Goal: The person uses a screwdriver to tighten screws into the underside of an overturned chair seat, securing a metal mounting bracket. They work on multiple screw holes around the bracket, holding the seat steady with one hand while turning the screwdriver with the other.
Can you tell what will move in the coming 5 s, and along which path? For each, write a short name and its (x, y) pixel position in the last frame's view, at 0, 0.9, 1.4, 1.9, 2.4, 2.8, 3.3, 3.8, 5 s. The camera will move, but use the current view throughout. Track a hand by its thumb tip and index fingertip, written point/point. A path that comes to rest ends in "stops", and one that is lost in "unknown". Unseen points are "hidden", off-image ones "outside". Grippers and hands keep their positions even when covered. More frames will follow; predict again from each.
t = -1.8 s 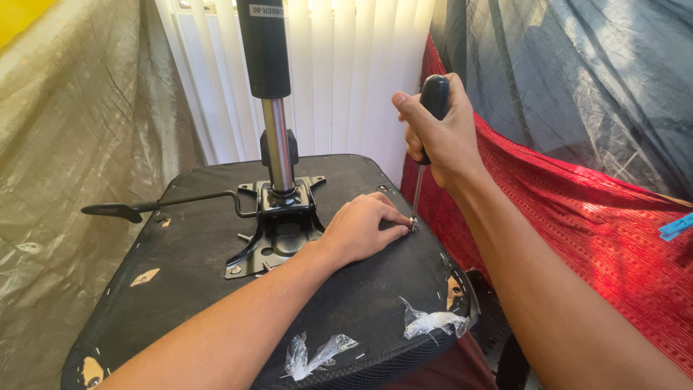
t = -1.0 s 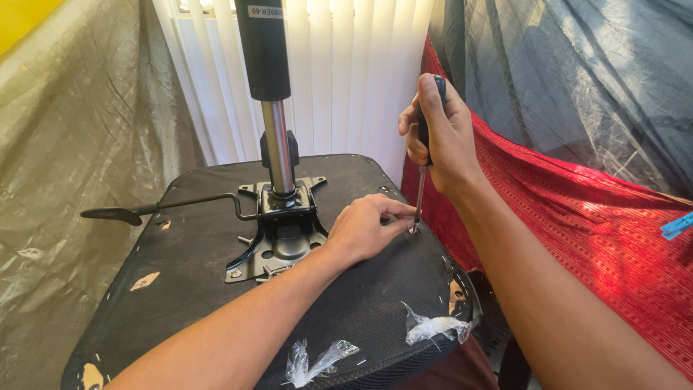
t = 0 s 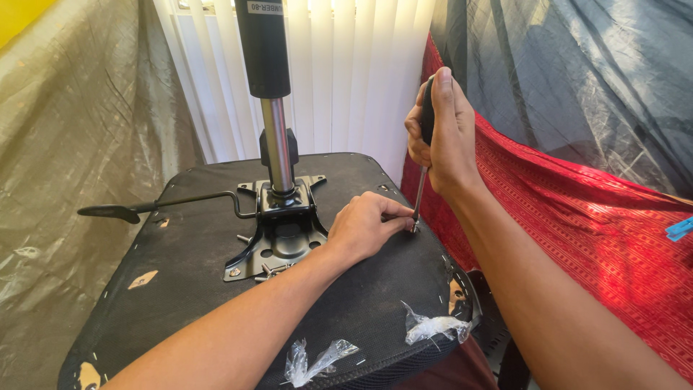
left hand: (410, 222)/(413, 215) (408, 224)/(410, 215) (397, 227)/(409, 221) (394, 227)/(409, 222) (405, 227)/(407, 218) (409, 223)/(411, 219) (407, 230)/(409, 217) stops
right hand: (450, 70)/(422, 102) (458, 74)/(410, 99) (406, 92)/(419, 99) (405, 88)/(418, 95) (451, 72)/(407, 104) (436, 78)/(394, 113) (408, 93)/(422, 102) (446, 75)/(406, 106) (421, 90)/(434, 103)

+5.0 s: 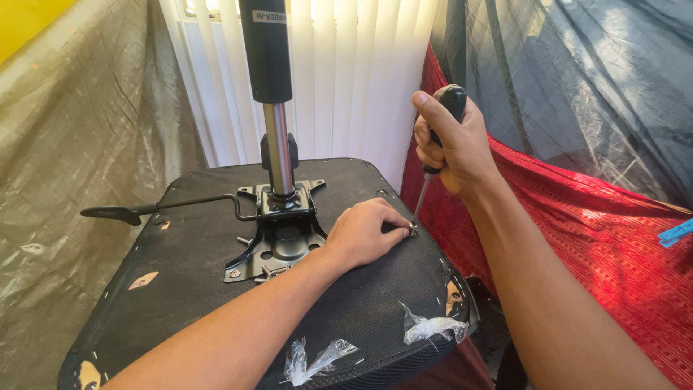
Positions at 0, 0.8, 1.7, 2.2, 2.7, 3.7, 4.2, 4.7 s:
right hand: (423, 95)/(436, 109) (418, 89)/(423, 115) (412, 97)/(427, 107) (464, 81)/(411, 110) (434, 96)/(421, 118) (417, 108)/(432, 112) (452, 95)/(419, 111) (465, 88)/(422, 99)

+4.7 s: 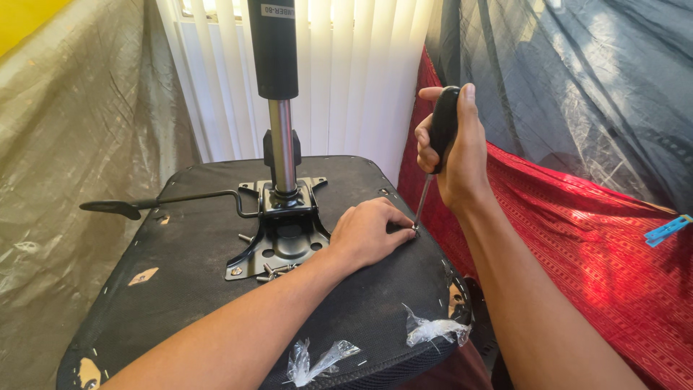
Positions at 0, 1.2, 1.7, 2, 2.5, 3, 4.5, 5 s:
right hand: (470, 88)/(427, 98) (459, 87)/(433, 105) (443, 90)/(433, 116) (436, 91)/(427, 108) (462, 86)/(423, 111) (442, 88)/(436, 112) (459, 84)/(422, 108) (447, 87)/(427, 107)

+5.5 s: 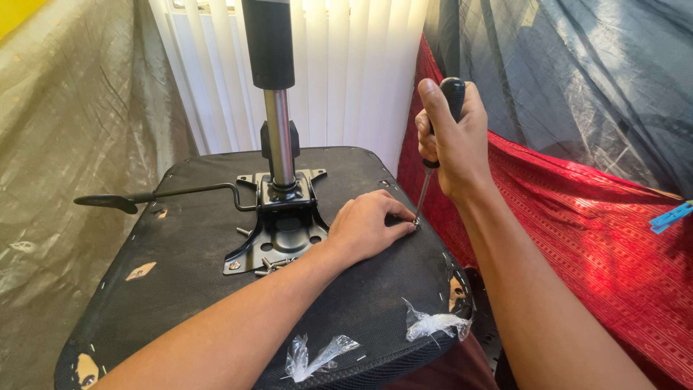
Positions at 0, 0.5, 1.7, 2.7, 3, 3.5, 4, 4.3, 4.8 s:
left hand: (413, 228)/(410, 220) (412, 228)/(409, 221) (430, 194)/(433, 191) (428, 187)/(432, 181) (431, 195)/(431, 189) (424, 197)/(425, 194) (426, 197)/(428, 194) (425, 197)/(428, 196) (423, 199)/(429, 199)
right hand: (428, 82)/(438, 96) (436, 82)/(447, 96) (442, 74)/(421, 101) (423, 82)/(430, 98) (453, 71)/(424, 96) (425, 84)/(438, 97) (456, 73)/(430, 99) (427, 82)/(441, 97) (452, 73)/(439, 90)

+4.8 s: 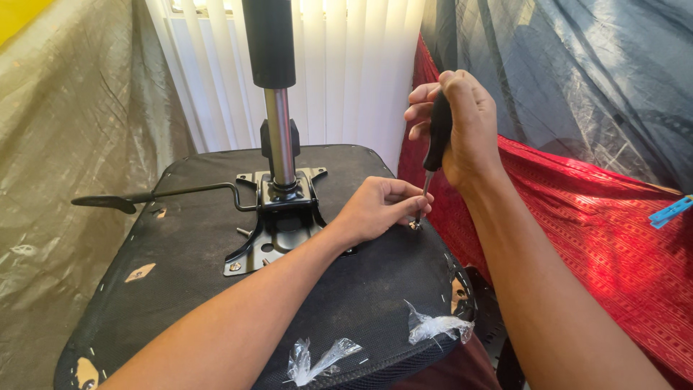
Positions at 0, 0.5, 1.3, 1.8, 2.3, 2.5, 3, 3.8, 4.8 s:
right hand: (451, 73)/(438, 91) (465, 71)/(421, 91) (466, 70)/(431, 99) (419, 90)/(436, 97) (438, 78)/(422, 99) (412, 94)/(437, 97) (422, 84)/(440, 93) (429, 85)/(443, 98) (446, 77)/(426, 100)

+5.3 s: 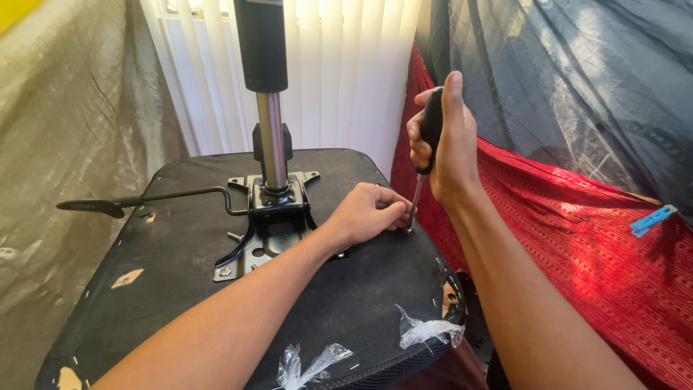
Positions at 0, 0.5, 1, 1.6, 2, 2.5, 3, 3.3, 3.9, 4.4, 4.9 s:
left hand: (402, 204)/(410, 208) (403, 204)/(410, 208) (404, 203)/(411, 209) (401, 201)/(408, 206) (409, 200)/(410, 207) (414, 201)/(413, 211) (414, 201)/(411, 216) (412, 200)/(411, 216) (408, 201)/(408, 216) (388, 195)/(387, 202) (388, 201)/(393, 200)
right hand: (458, 77)/(423, 103) (421, 91)/(432, 103) (437, 80)/(413, 108) (456, 81)/(413, 112) (430, 86)/(431, 103) (444, 85)/(419, 109) (459, 83)/(419, 106) (438, 83)/(426, 106) (456, 82)/(410, 105) (418, 92)/(426, 107) (432, 89)/(423, 107)

